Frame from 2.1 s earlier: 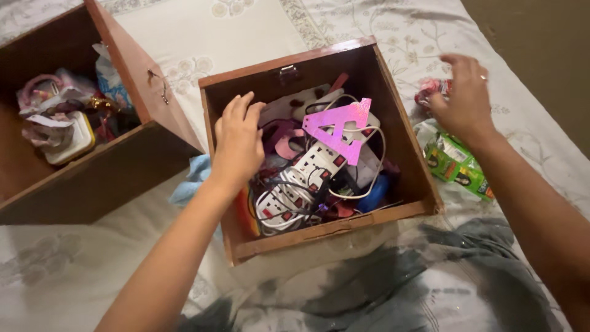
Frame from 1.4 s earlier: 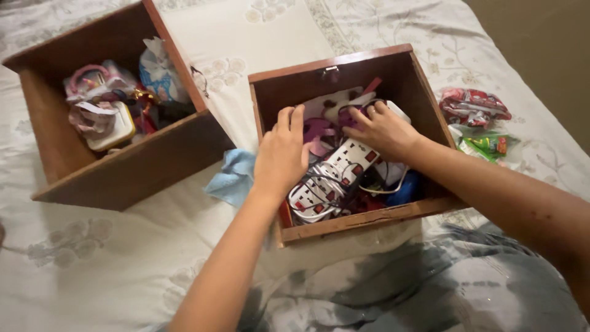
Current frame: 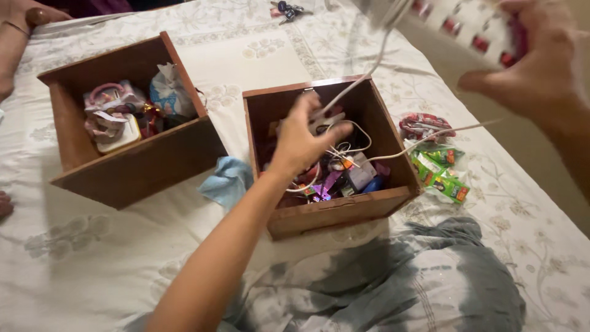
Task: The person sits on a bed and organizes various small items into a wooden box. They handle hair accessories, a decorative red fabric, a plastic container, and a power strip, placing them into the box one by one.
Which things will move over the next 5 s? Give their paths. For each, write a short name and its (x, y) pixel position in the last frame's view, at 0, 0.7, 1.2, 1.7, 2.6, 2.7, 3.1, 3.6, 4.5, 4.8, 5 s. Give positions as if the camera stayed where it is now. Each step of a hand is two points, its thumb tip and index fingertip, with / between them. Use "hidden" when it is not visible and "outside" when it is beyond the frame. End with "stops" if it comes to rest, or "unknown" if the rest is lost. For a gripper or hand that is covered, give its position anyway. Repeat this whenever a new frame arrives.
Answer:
white power strip with red switches: (456, 26) (466, 106) (460, 165) (447, 170) stops
shiny pink letter A: (519, 39) (513, 136) (497, 146) (479, 159) stops
tangle of black and white cables: (339, 152) (339, 152) (339, 152) (339, 152) (343, 153) (346, 153) (384, 119) (467, 99) (534, 98) (503, 106) (467, 142)
left hand: (343, 129)/(312, 97) (324, 179)/(311, 146) (323, 199)/(293, 162) (313, 227)/(305, 216) (331, 208)/(312, 150) (337, 200)/(310, 140) (363, 185)/(350, 132) (407, 163)/(399, 107) (573, 40)/(565, 49) (497, 95)/(486, 82) (385, 129)/(389, 122)
right hand: (466, 82)/(494, 21) (475, 158)/(511, 133) (450, 177)/(482, 138) (364, 210)/(334, 169) (370, 170)/(360, 155) (367, 160)/(363, 152) (413, 109)/(405, 105) (522, 63)/(526, 51) (502, 102)/(537, 52) (511, 106)/(514, 87) (473, 158)/(473, 126)

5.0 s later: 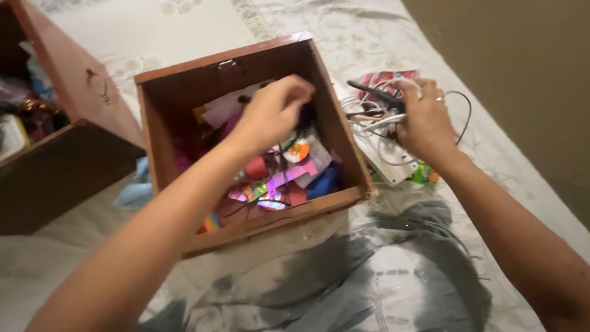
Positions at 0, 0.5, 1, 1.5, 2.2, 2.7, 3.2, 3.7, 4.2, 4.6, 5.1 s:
tangle of black and white cables: (392, 111) (352, 132) stops
bunch of pink watch, cards and black cord: hidden hidden (267, 146) (267, 137) (265, 126) (317, 26) outside (383, 100) (363, 111) stops
left hand: (301, 101)/(305, 92) (218, 203)/(220, 147) (226, 181)/(226, 144) (228, 139)/(220, 120) (220, 141)/(213, 118) (249, 137)/(213, 87) (310, 130)/(291, 88) (219, 148)/(210, 114) (218, 169)/(214, 139) (245, 231)/(230, 182) (231, 199)/(228, 186)
right hand: (402, 124)/(400, 87) (321, 140)/(311, 101) (284, 172)/(251, 121) (280, 149)/(265, 109) (281, 110)/(273, 92) outside outside (353, 153)/(348, 115) (280, 168)/(256, 135) (291, 200)/(255, 135) (289, 196)/(250, 139)

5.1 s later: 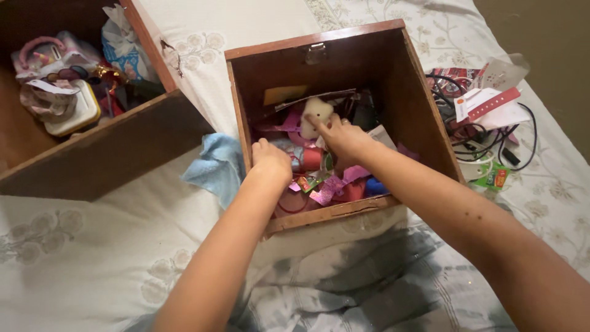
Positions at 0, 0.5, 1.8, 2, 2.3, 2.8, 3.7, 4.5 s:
round rainbow pop-it toy: hidden (294, 110) (418, 30) outside (482, 38) (502, 33) (460, 52) (460, 52)
bunch of pink letter, badge, brown strap and charger: (330, 159) (319, 150) outside outside (535, 39) (494, 73) (492, 85) (492, 85)
shiny pink letter D: (286, 127) (286, 127) (286, 127) (286, 127) (286, 127) (286, 127) (311, 104) (316, 97)
pink letter I with white card: (346, 178) (346, 178) (346, 178) (346, 178) (346, 178) (346, 178) (346, 178) (374, 141)
left hand: (280, 176)/(276, 162) (283, 123)/(275, 106) (348, 54)/(334, 43) (444, 2)/outside (459, 58)/(432, 24) (441, 66)/(456, 47) (297, 123)/(294, 103) (300, 97)/(300, 96)
right hand: (342, 179)/(308, 114) (324, 165)/(308, 139) outside outside (492, 33)/(499, 28) (450, 87)/(471, 55) (380, 163)/(361, 123) (385, 166)/(376, 147)

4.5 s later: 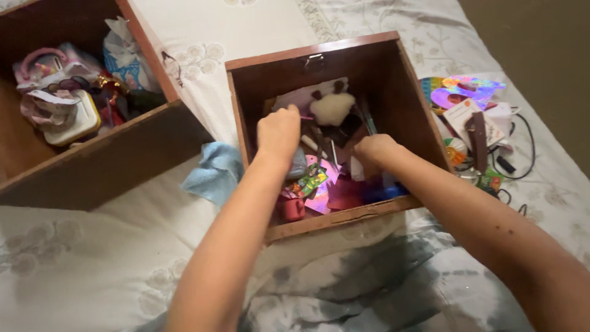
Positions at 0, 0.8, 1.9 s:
shiny pink letter D: (302, 120) (426, 56) (465, 121)
pink letter I with white card: (360, 166) outside (478, 147)
left hand: (288, 119)/(288, 117) (404, 61)/(418, 52) (401, 110)/(422, 71)
right hand: (375, 184)/(365, 165) (541, 82)/(532, 38) (489, 142)/(513, 122)

